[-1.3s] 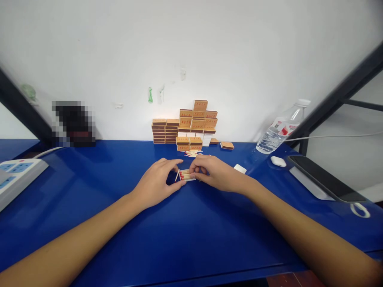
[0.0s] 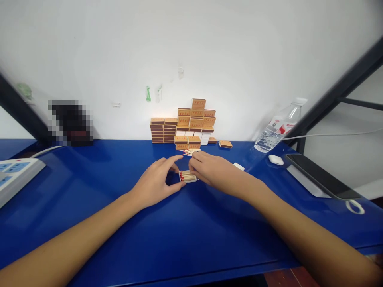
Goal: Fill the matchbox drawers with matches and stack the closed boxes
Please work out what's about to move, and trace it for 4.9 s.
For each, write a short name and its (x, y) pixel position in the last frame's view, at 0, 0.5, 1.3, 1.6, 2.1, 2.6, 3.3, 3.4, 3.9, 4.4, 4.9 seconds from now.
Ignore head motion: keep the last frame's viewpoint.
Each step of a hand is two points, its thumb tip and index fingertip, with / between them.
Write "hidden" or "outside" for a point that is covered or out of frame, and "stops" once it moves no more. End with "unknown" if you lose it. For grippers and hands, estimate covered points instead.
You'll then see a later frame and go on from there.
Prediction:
white matchbox drawer: (188, 177) (186, 174) (186, 172) (183, 169) (185, 175) (184, 175) (185, 172) (187, 174) stops
red-tipped match: hidden (201, 177) (186, 163) (184, 167) hidden hidden hidden hidden hidden hidden hidden
small bunch of matches: hidden hidden hidden hidden hidden hidden (205, 158) (206, 158) (207, 157) (196, 163) hidden
left hand: (183, 182)/(185, 157) (183, 180)/(184, 161) (182, 177)/(183, 157) (181, 174)/(181, 155) (182, 179)/(184, 161) (184, 180)/(185, 161) (182, 179)/(184, 162) (182, 179)/(184, 163) (183, 179)/(184, 163) (184, 180)/(186, 163) (185, 181)/(187, 163)
right hand: (194, 169)/(193, 174) (202, 178)/(204, 177) (186, 161)/(188, 162) (187, 164)/(187, 165) (185, 182)/(188, 178) (187, 178)/(192, 179) (209, 158)/(211, 158) (208, 160)/(211, 160) (211, 157)/(213, 159) (198, 162)/(202, 165) (188, 175)/(193, 177)

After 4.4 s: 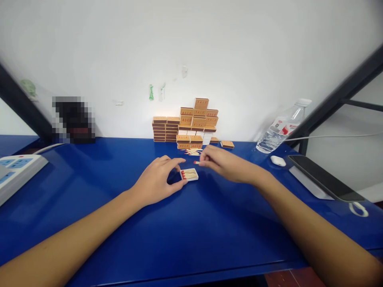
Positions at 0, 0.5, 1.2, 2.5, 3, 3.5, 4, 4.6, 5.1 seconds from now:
white matchbox drawer: (189, 175) (188, 175) (189, 171) (183, 158) (185, 158) (181, 155) hidden hidden hidden
orange matchbox sleeve: (227, 143) (227, 143) (227, 143) (210, 144) (199, 154) (193, 149) (184, 162) (156, 112) (171, 113)
left hand: (186, 179)/(188, 162) (188, 180)/(190, 162) (184, 175)/(185, 157) (180, 165)/(179, 152) (181, 165)/(181, 154) (183, 162)/(180, 151) (186, 172)/(184, 158) (152, 116)/(151, 110) (167, 113)/(169, 114)
right hand: (200, 161)/(205, 165) (191, 174)/(195, 177) (236, 144)/(239, 146) (214, 139)/(221, 148) (200, 152)/(211, 160) (200, 146)/(195, 143) (189, 161)/(177, 157) (206, 142)/(208, 153) (213, 137)/(213, 147)

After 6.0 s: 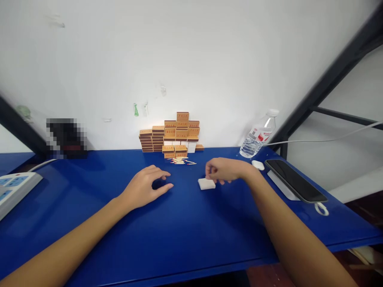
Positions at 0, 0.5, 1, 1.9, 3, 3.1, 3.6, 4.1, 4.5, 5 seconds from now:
white matchbox drawer: (206, 184) (180, 186) (174, 183) (174, 190) (174, 186) (174, 185) (172, 183) (173, 185) (172, 185) (175, 187)
red-tipped match: (192, 163) (189, 163) (183, 170) hidden hidden hidden hidden hidden hidden hidden
small bunch of matches: hidden hidden hidden hidden (178, 166) (179, 168) (174, 182) hidden hidden hidden
left hand: (172, 186)/(172, 177) (178, 196)/(174, 182) (170, 190)/(171, 182) (172, 197)/(174, 189) (171, 191)/(172, 185) (171, 190)/(171, 184) (170, 189)/(170, 182) (170, 190)/(171, 183) stops
right hand: (209, 180)/(210, 181) (193, 164)/(193, 159) (187, 169)/(189, 172) (174, 193)/(175, 194) (181, 166)/(183, 166) (183, 167)/(184, 169) (180, 179)/(182, 182) (181, 183)/(180, 184) (176, 184)/(178, 187) (180, 166)/(182, 166)

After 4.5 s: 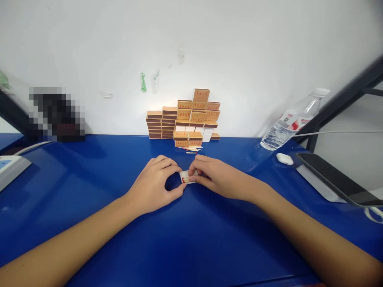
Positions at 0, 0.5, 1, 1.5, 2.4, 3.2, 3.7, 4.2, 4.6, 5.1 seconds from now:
white matchbox drawer: (188, 177) (192, 179) (190, 176) (188, 171) (190, 177) (194, 183) (194, 182) (191, 177) stops
small bunch of matches: hidden (191, 150) (189, 149) (189, 166) hidden hidden hidden hidden hidden hidden
small bunch of matches: hidden hidden hidden hidden (194, 148) (192, 148) (193, 152) (199, 165) (193, 171) hidden
left hand: (184, 182)/(184, 175) (186, 185)/(187, 177) (185, 182)/(186, 175) (183, 177)/(182, 171) (186, 183)/(186, 176) (187, 190)/(191, 180) (187, 189)/(189, 180) (185, 183)/(187, 176) stops
right hand: (192, 176)/(193, 179) (192, 154)/(195, 155) (194, 150)/(194, 152) (188, 163)/(189, 165) (195, 174)/(191, 178) (193, 151)/(192, 148) (194, 153)/(195, 150) (201, 166)/(206, 168) (197, 171)/(202, 173) (202, 178)/(207, 174)

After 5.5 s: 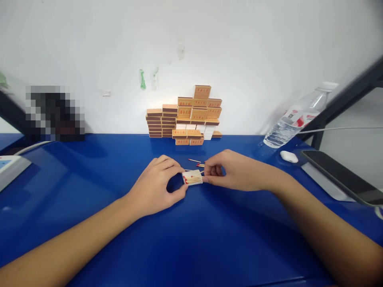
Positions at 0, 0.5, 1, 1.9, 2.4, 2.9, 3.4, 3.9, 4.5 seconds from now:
white matchbox drawer: (193, 178) (193, 178) (193, 178) (193, 180) (196, 185) (196, 182) (189, 181) (191, 182) (193, 183)
small bunch of matches: (201, 166) (201, 166) hidden hidden (201, 166) (199, 167) (188, 180) hidden hidden
left hand: (186, 183)/(187, 175) (186, 184)/(188, 175) (186, 184)/(188, 176) (186, 185)/(188, 177) (189, 191)/(192, 181) (189, 189)/(191, 179) (187, 185)/(189, 179) (188, 189)/(191, 181) (187, 189)/(190, 181)
right hand: (204, 180)/(211, 185) (206, 173)/(209, 175) (200, 172)/(203, 173) (193, 176)/(195, 178) (204, 167)/(208, 167) (199, 167)/(203, 169) (191, 180)/(195, 183) (191, 185)/(193, 186) (192, 181)/(194, 182)

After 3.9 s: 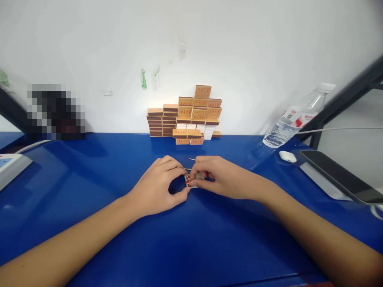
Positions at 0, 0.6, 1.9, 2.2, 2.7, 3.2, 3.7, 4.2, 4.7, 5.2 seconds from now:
white matchbox drawer: (191, 181) (193, 182) (198, 187) (196, 184) (192, 174) (189, 167) (194, 178) (192, 177) stops
red-tipped match: (188, 169) (188, 169) (188, 169) (191, 163) (202, 152) (189, 165) hidden hidden hidden hidden
red-tipped match: hidden hidden hidden hidden (211, 163) (209, 163) (207, 162) (192, 175) hidden hidden
red-tipped match: (193, 159) (193, 159) (193, 159) (193, 159) (193, 159) (193, 159) (193, 159) (193, 159) (193, 159) (192, 172)
left hand: (188, 187)/(191, 180) (188, 187)/(190, 179) (190, 194)/(192, 185) (190, 189)/(193, 180) (185, 179)/(188, 171) (184, 173)/(184, 166) (187, 185)/(190, 176) (186, 183)/(188, 175) (185, 180)/(186, 173) (186, 180)/(187, 172)
right hand: (191, 183)/(194, 185) (192, 179)/(195, 180) (190, 168)/(190, 166) (191, 161)/(193, 164) (200, 146)/(199, 147) (190, 163)/(192, 162) (210, 165)/(211, 163) (198, 170)/(198, 172) (196, 157)/(199, 160) (197, 171)/(191, 173)

